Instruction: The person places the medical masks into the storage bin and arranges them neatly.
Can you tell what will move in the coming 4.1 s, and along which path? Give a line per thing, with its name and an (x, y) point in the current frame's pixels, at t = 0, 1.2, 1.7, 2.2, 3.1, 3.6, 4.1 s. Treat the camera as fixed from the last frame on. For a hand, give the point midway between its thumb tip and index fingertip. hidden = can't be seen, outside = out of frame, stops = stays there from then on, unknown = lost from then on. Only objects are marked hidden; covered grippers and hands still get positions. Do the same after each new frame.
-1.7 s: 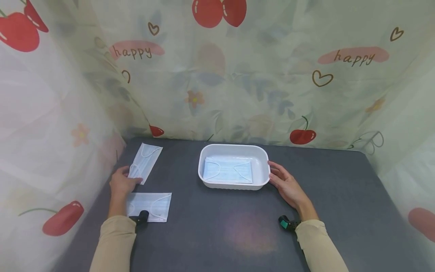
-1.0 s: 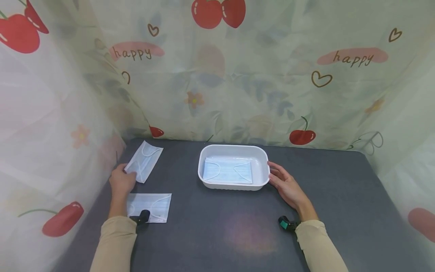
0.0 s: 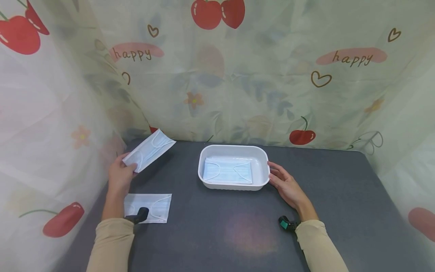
light blue medical mask: (150, 150) (171, 139) (184, 141) (199, 146) (217, 151) (226, 157) (229, 164)
left hand: (137, 158) (156, 142) (168, 141) (181, 143) (200, 145) (210, 148) (215, 152)

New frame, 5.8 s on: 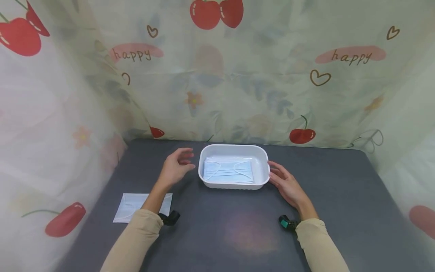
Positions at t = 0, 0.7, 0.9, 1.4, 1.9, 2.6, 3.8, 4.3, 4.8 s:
light blue medical mask: (140, 206) (140, 206) (140, 206) (140, 206) (140, 206) (140, 204) (142, 193) (145, 191) (147, 183)
left hand: (194, 156) (165, 168) (157, 170) (143, 183) (134, 191) (135, 191) (135, 185) (135, 181) (135, 175)

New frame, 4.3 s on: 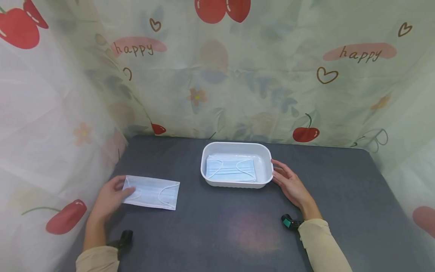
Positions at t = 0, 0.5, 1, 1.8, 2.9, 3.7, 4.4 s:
light blue medical mask: (150, 193) (152, 184) (158, 174) (179, 152) (210, 149) (228, 158) (233, 162)
left hand: (137, 179) (137, 173) (141, 165) (162, 149) (192, 144) (212, 149) (218, 153)

